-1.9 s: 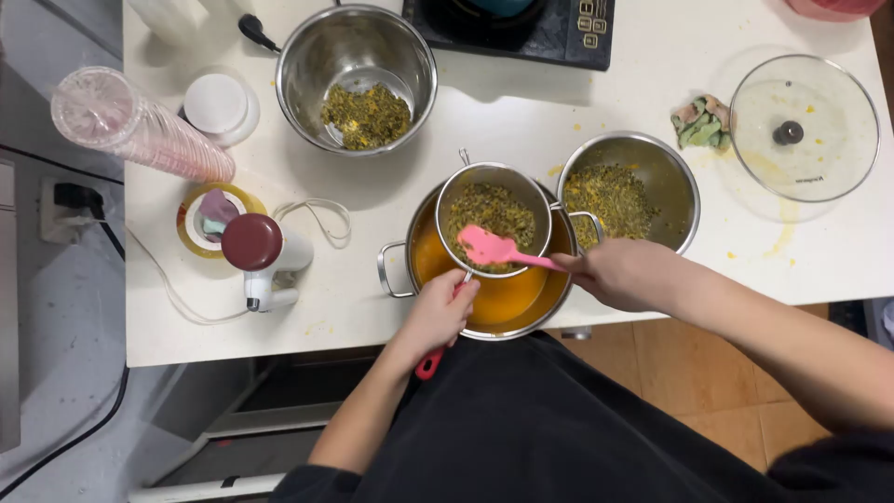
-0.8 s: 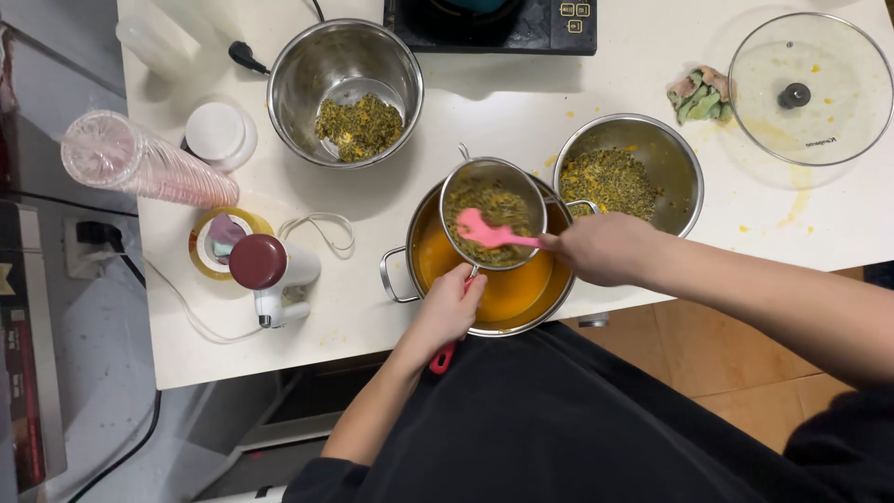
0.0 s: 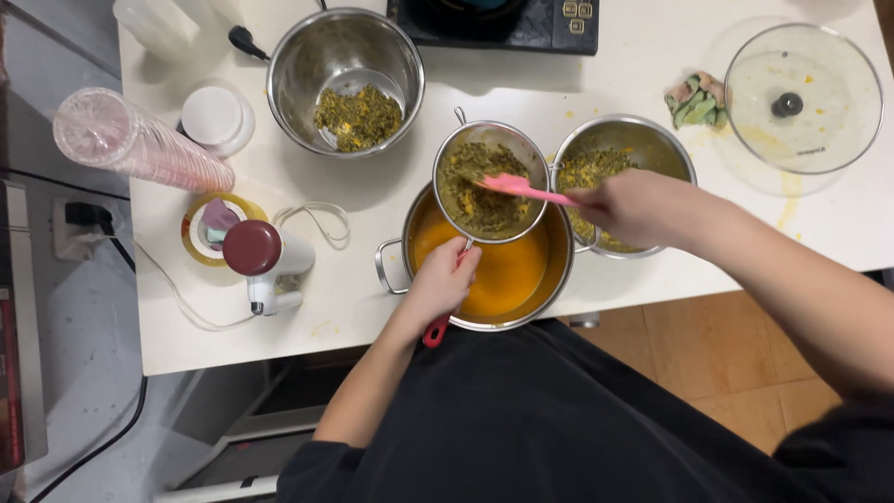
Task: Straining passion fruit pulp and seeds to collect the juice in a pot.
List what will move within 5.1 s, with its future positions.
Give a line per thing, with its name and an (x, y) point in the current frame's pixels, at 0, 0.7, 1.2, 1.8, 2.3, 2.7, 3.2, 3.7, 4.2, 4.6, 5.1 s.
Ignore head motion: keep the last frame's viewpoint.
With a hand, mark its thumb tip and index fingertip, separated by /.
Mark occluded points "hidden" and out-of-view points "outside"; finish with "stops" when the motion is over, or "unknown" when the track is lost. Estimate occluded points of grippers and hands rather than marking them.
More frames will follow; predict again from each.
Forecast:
metal mesh strainer with red handle: (490, 183) (489, 142) (491, 132) (493, 134) (502, 137) (507, 190) (491, 198) (493, 211) (483, 203) (456, 195) (368, 82)
pink silicone spatula: (534, 193) (510, 180) (511, 177) (512, 178) (526, 181) (571, 187) (551, 213) (548, 215) (540, 236) (576, 232) (482, 64)
left hand: (479, 251)/(474, 264) (475, 230)/(460, 233) (472, 225)/(457, 222) (475, 228)/(458, 228) (476, 226)/(462, 230) (486, 264)/(471, 269) (479, 272)/(470, 276) (482, 286)/(475, 283) (472, 276)/(472, 288) (453, 263)/(459, 272) (367, 181)/(372, 190)
right hand: (575, 219)/(560, 209) (591, 213)/(555, 192) (585, 211)/(551, 189) (586, 213)/(550, 188) (594, 224)/(558, 193) (634, 238)/(610, 202) (617, 252)/(602, 222) (615, 259)/(612, 239) (626, 266)/(594, 244) (665, 276)/(627, 248) (559, 127)/(540, 85)

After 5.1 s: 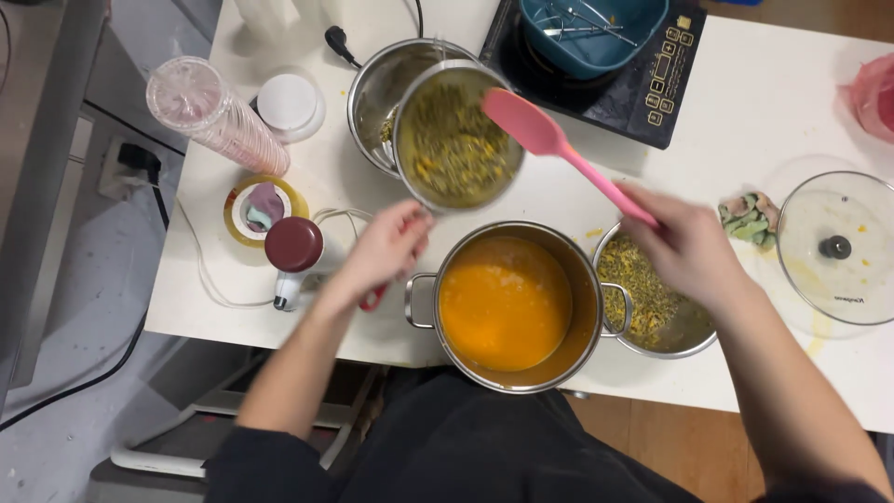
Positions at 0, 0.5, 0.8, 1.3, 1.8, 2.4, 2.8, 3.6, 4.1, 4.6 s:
metal mesh strainer with red handle: (458, 137) (448, 48) (428, 64) (424, 65) (442, 66) (433, 44) (426, 53) (432, 50) (442, 47) (428, 45)
pink silicone spatula: (567, 151) (460, 34) (456, 46) (467, 73) (477, 71) (469, 100) (493, 69) (453, 81) (456, 18) (434, 62)
left hand: (429, 221)/(430, 230) (406, 99)/(404, 99) (393, 107)/(394, 103) (393, 107)/(388, 110) (395, 112)/(388, 109) (390, 106)/(381, 105) (389, 110)/(380, 110) (396, 112)/(385, 122) (412, 111)/(401, 125) (398, 109)/(388, 119)
right hand: (625, 225)/(616, 183) (536, 52)/(501, 31) (533, 61)/(495, 53) (518, 86)/(502, 80) (545, 90)/(516, 74) (520, 128)/(506, 113) (546, 108)/(530, 88) (516, 104)/(501, 86) (513, 70)/(504, 59) (490, 83)/(474, 62)

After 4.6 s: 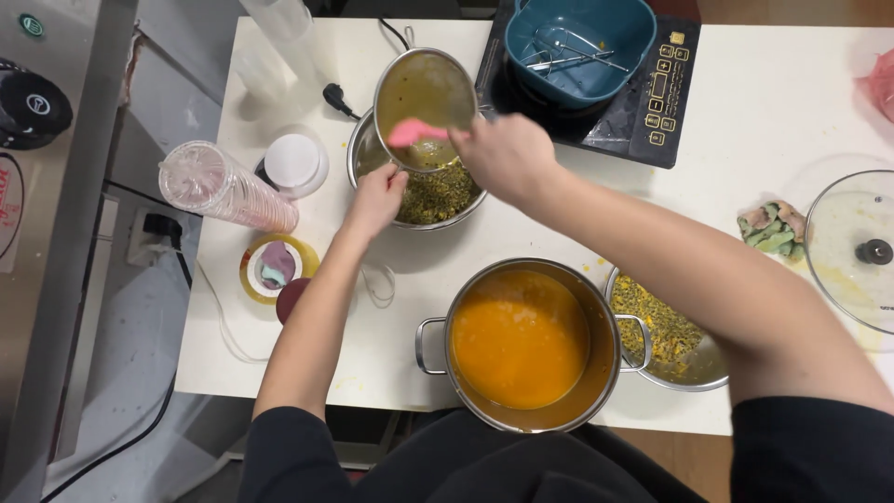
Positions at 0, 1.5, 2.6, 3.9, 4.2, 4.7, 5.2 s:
metal mesh strainer with red handle: (425, 112) (419, 106) (445, 126) (402, 106) (403, 100) (409, 111) (420, 127)
pink silicone spatula: (427, 131) (468, 155) (489, 141) (481, 186) (496, 180) (476, 155) (463, 133)
left hand: (403, 174)/(395, 183) (391, 166)/(385, 171) (395, 181)/(394, 177) (391, 166)/(387, 172) (388, 163)/(383, 164) (389, 171)/(380, 173) (380, 191)/(381, 173)
right hand: (483, 144)/(467, 126) (533, 182)/(502, 160) (539, 166)/(521, 155) (526, 224)/(513, 206) (542, 223)/(531, 204) (522, 195)/(507, 176) (512, 168)/(492, 154)

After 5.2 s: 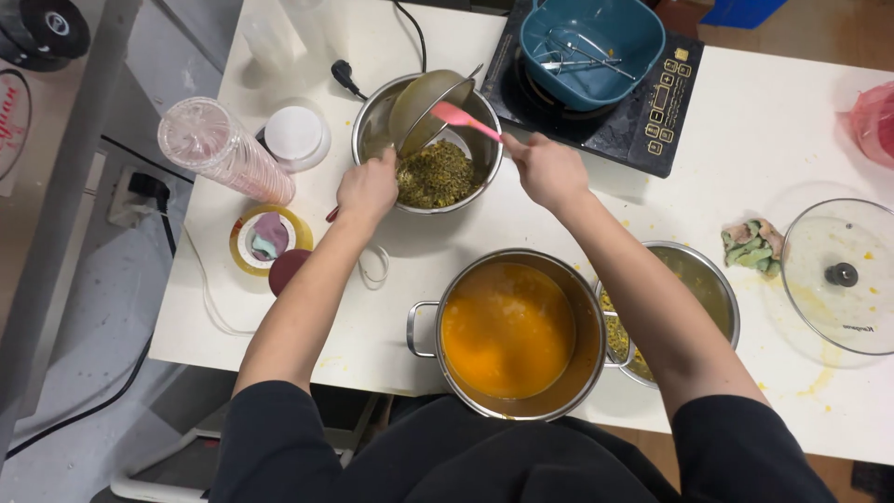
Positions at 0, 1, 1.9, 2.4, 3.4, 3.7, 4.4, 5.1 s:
metal mesh strainer with red handle: (429, 113) (400, 115) (497, 300) (524, 293) (650, 287) (644, 278) (653, 277) (658, 292)
pink silicone spatula: (472, 123) (522, 198) (635, 329) (640, 334) (752, 352) (694, 392) (646, 362) (690, 411)
left hand: (383, 174)/(385, 156) (398, 174)/(402, 186) (463, 358)/(473, 361) (485, 348)/(493, 353) (599, 321)/(592, 333) (598, 307)/(581, 321) (605, 305)/(589, 320) (606, 316)/(586, 324)
right hand: (517, 163)/(498, 148) (553, 250)/(545, 230) (658, 353)/(657, 350) (679, 372)/(671, 374) (797, 420)/(795, 413) (734, 439)/(737, 443) (681, 398)/(681, 402) (736, 447)/(732, 451)

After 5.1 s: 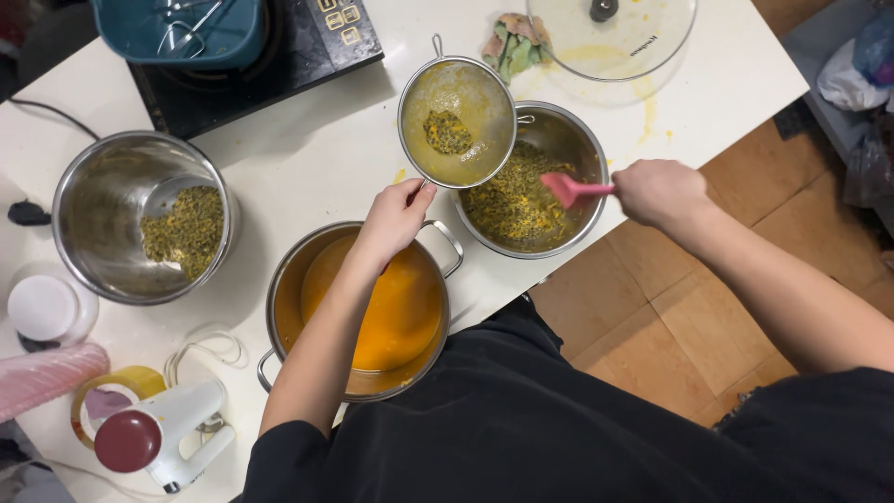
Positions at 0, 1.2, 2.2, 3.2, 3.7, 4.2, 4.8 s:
metal mesh strainer with red handle: (457, 123) (484, 119) (529, 122) (520, 116) (520, 125) (516, 114) (509, 120)
pink silicone spatula: (577, 189) (571, 215) (587, 179) (564, 211) (606, 136) (632, 178) (526, 207)
left hand: (432, 187)/(426, 207) (452, 173)/(457, 191) (488, 178)/(485, 197) (487, 171)/(490, 186) (487, 176)/(491, 190) (484, 173)/(487, 187) (477, 175)/(480, 188)
right hand: (626, 190)/(628, 193) (624, 227)/(622, 227) (630, 200)/(639, 201) (615, 228)/(614, 228) (663, 175)/(665, 172) (701, 196)/(707, 190) (565, 212)/(572, 206)

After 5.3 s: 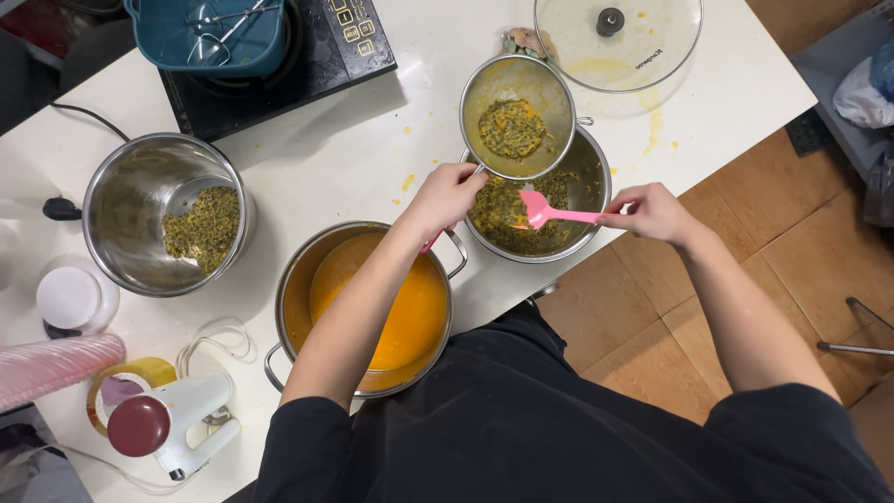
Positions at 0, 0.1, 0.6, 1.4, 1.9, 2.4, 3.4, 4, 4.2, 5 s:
metal mesh strainer with red handle: (517, 117) (514, 116) (517, 116) (359, 222) (364, 244) (338, 247) (349, 240) (336, 241) stops
pink silicone spatula: (553, 212) (565, 213) (630, 153) (430, 197) (397, 250) (358, 240) (369, 234) (370, 223) (363, 236) (348, 240)
left hand: (484, 175)/(487, 192) (482, 173)/(487, 187) (485, 170)/(491, 182) (387, 301)/(384, 309) (382, 316)/(385, 323) (370, 312)/(378, 319) (382, 310)/(384, 324) (377, 305)/(381, 319) (384, 312)/(378, 326) (405, 322)/(386, 329)
right hand: (603, 221)/(608, 221) (616, 224)/(620, 224) (693, 184)/(694, 182) (491, 203)/(493, 198) (434, 230)/(451, 217) (436, 223)/(384, 203) (380, 141)/(428, 164) (427, 114)/(452, 151) (403, 133)/(439, 160) (355, 140)/(401, 162)

